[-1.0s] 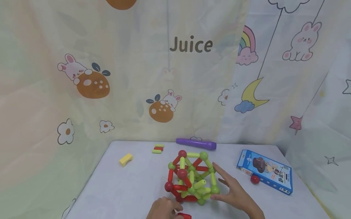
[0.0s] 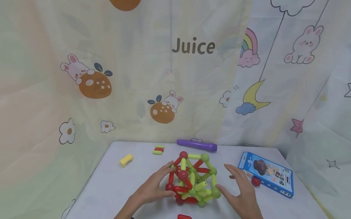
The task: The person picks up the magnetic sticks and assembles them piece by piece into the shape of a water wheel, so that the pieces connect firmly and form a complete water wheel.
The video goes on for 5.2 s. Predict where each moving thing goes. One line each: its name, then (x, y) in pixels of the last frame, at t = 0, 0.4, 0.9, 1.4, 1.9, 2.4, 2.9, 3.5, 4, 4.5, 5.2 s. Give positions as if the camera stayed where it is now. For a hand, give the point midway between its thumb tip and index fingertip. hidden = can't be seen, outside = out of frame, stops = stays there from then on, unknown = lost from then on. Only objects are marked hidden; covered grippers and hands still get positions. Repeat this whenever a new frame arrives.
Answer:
red magnetic stick: (185, 217) (185, 217) (184, 217) (198, 191) (212, 165) (208, 164) stops
red magnetic ball: (256, 182) (256, 182) (256, 182) (256, 182) (256, 182) (256, 182) (256, 182) (255, 181) (256, 180) (254, 182) (239, 177)
right hand: (219, 178) (190, 218) outside outside (215, 169) (210, 168) (209, 168) (251, 181) (255, 182) (256, 182) (242, 176)

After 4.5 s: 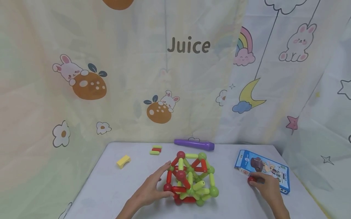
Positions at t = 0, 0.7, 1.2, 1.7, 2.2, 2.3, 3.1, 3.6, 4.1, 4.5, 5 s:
red magnetic ball: (252, 180) (236, 176) (209, 177) (207, 177) stops
right hand: (253, 180) (240, 175) (212, 175) (211, 174) (210, 173) (210, 174) (206, 180) (205, 179) (204, 179) (212, 182) (214, 190)

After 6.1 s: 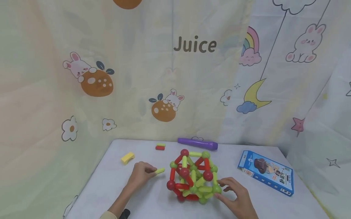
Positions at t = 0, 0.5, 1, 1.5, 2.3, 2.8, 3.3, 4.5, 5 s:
lime green magnetic stick: (159, 172) (172, 176) (176, 178) stops
red magnetic stick: (160, 148) (160, 148) (160, 148) (160, 148) (160, 148) (161, 149) (161, 149) (167, 160) (191, 168)
left hand: (158, 174) (170, 178) (173, 179) (176, 181) (156, 149) (158, 151) (159, 153) (165, 164) (188, 170)

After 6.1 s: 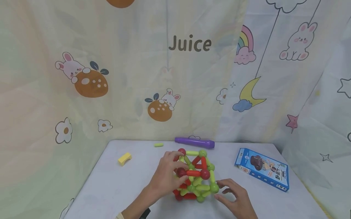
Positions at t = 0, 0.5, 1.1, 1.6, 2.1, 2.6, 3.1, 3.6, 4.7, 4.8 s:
lime green magnetic stick: (159, 145) (159, 145) (159, 147) (158, 164) (158, 190) (169, 211) hidden hidden (220, 187) (220, 182)
left hand: (190, 173) (157, 144) (157, 148) (157, 165) (157, 191) (169, 213) outside outside (173, 176) (173, 176)
right hand: (216, 189) (215, 189) (214, 188) (214, 188) (218, 197) (214, 217) outside outside (223, 189) (223, 185)

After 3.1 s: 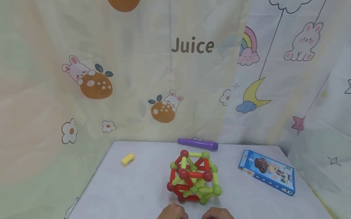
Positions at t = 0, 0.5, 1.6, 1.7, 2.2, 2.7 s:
lime green magnetic stick: hidden hidden (223, 190) (223, 185) (219, 183) (215, 183)
left hand: outside outside (175, 177) stops
right hand: outside outside (226, 191) (226, 187) (221, 186) (216, 186)

